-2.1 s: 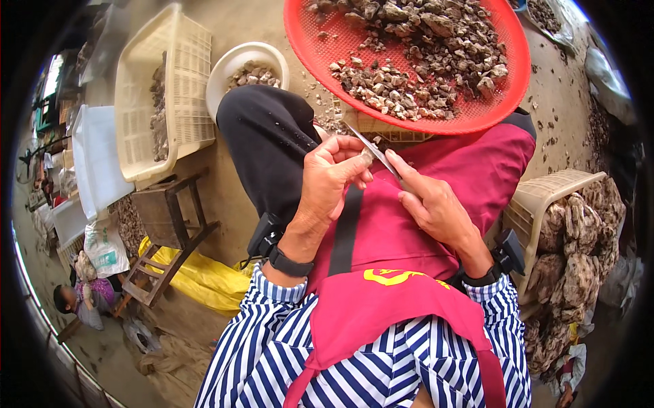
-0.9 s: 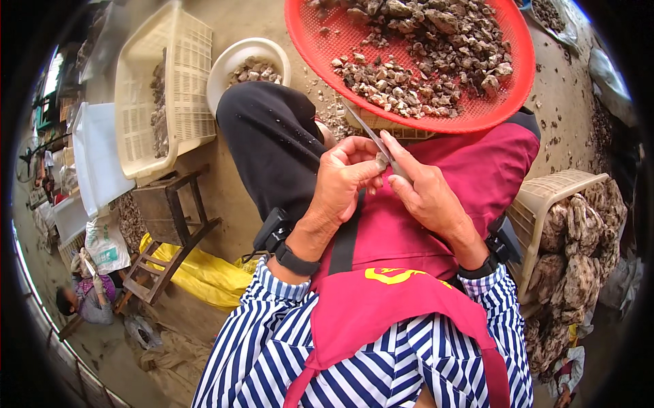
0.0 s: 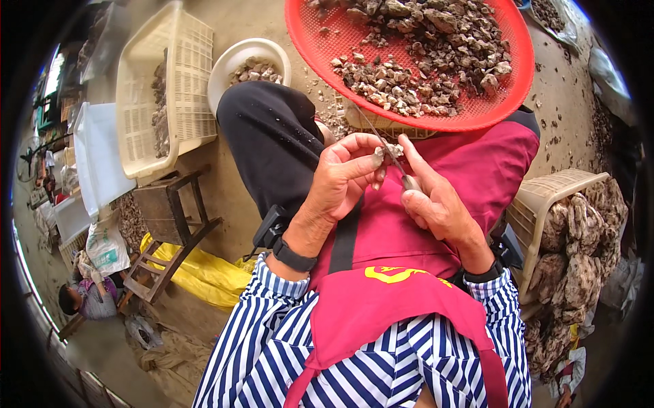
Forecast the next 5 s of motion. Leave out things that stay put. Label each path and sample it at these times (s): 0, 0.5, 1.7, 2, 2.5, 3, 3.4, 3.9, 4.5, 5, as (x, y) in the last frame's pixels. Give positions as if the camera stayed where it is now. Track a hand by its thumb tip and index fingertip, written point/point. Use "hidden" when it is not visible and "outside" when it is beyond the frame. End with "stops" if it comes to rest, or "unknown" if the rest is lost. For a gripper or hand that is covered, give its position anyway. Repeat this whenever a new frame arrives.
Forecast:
knife with grey handle: (398, 165) (416, 159) (410, 166) (394, 169) (401, 168) (394, 168) (404, 168) (399, 173) (405, 173) (408, 172)
small whitish root chunk: (383, 153) (378, 152) (376, 147) (371, 142) (372, 145) (372, 138) (379, 147) (373, 143) (374, 144) (381, 155)
left hand: (375, 157)/(380, 144) (372, 152)/(384, 139) (371, 148)/(376, 138) (362, 141)/(367, 132) (361, 142)/(369, 135) (356, 139)/(364, 131) (367, 144)/(374, 136) (368, 143)/(372, 133) (361, 141)/(366, 135) (374, 152)/(379, 145)
right hand: (409, 198)/(404, 143) (419, 190)/(410, 152) (412, 189)/(408, 140) (408, 205)/(399, 154) (411, 201)/(403, 151) (407, 205)/(398, 156) (413, 196)/(408, 146) (417, 208)/(404, 162) (423, 205)/(411, 160) (421, 202)/(410, 154)

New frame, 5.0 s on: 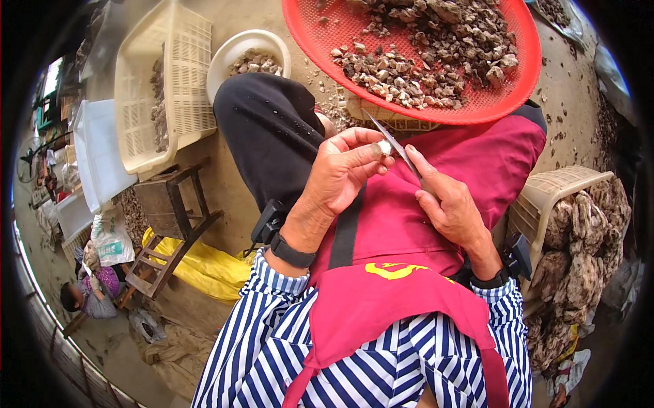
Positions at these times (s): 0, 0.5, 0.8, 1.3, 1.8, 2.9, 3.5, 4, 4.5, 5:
knife with grey handle: (411, 165) (436, 162) (492, 161) (525, 150) stops
small whitish root chunk: (383, 148) (290, 90) hidden hidden hidden hidden hidden hidden hidden hidden
left hand: (376, 145)/(381, 138) (278, 94)/(279, 82) (204, 80)/(201, 70) (419, 56)/(420, 33) (396, 64)/(396, 58) (414, 83)/(422, 74) (440, 67)/(443, 51) (428, 79)/(435, 68) (440, 77)/(450, 70) (454, 81)/(452, 78)
right hand: (424, 197)/(413, 147) (440, 189)/(440, 139) (486, 172)/(499, 128) (515, 162)/(530, 132) (520, 164)/(527, 135) (521, 164)/(529, 136) unknown

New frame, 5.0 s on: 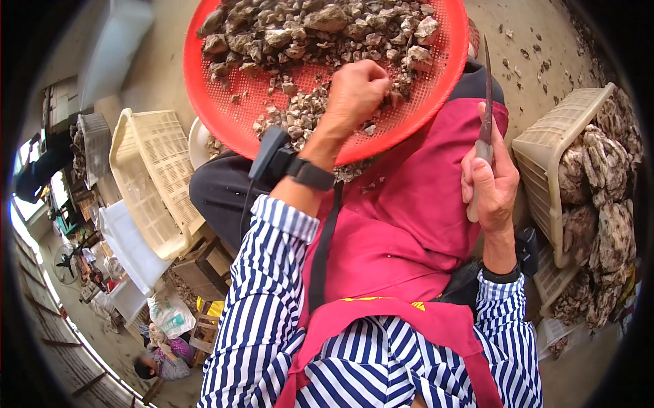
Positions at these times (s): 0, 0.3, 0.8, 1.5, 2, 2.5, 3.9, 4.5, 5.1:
bunch of small whitish root bits: hidden (355, 81) (359, 84) (366, 89) (347, 101) hidden (374, 90) (362, 84) hidden
left hand: (385, 82)/(383, 79) (349, 74)/(356, 72) (379, 94)/(376, 92) (360, 91)/(363, 81) (346, 85)/(357, 82) (360, 100)/(366, 99) (372, 92)/(366, 86) (358, 79)/(353, 84) (195, 122)/(201, 117)

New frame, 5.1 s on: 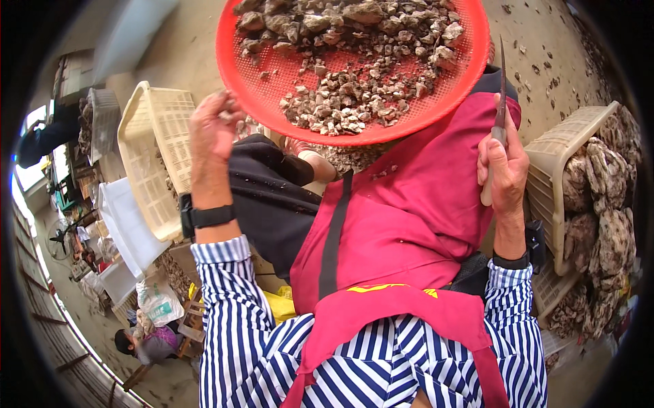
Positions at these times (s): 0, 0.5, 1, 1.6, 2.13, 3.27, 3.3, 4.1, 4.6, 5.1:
knife with grey handle: (500, 120) (500, 118) (498, 122) (500, 123) (500, 122) (500, 122) (499, 123) (475, 120) (407, 120) (390, 130)
rough brown root chunk: hidden hidden hidden hidden hidden hidden hidden (385, 106) (385, 147) (373, 177)
left hand: (218, 94)/(225, 90) (263, 79)/(262, 80) (406, 102)/(408, 95) (394, 102)/(388, 90) (375, 76)/(376, 76) (373, 120)/(373, 112) (373, 120)/(373, 112) (383, 113)/(383, 94) (385, 165)/(375, 135) (374, 183)/(379, 168)
right hand: (494, 137)/(497, 101) (492, 137)/(497, 98) (492, 140)/(495, 103) (493, 144)/(494, 106) (494, 141)/(496, 103) (496, 140)/(496, 103) (495, 140)/(496, 104) (466, 140)/(471, 96) (394, 157)/(402, 99) (384, 170)/(382, 102)

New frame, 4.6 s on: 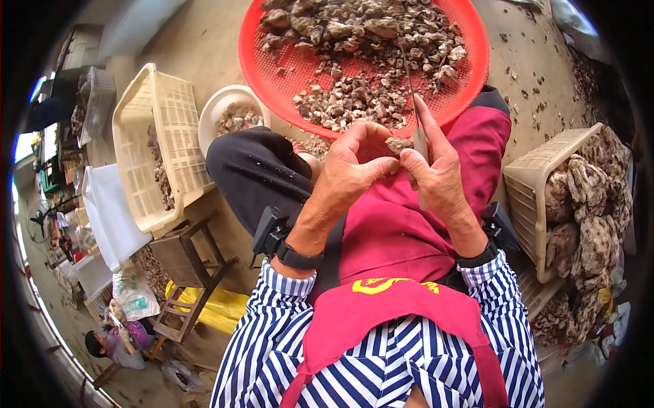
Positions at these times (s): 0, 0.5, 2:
knife with grey handle: (419, 124) (404, 131) (407, 137)
rough brown root chunk: (398, 146) (384, 171) (389, 171)
left hand: (397, 161)/(390, 134) (385, 177)/(389, 165) (387, 169)/(390, 161)
right hand: (405, 154)/(415, 107) (397, 165)/(399, 106) (399, 169)/(404, 112)

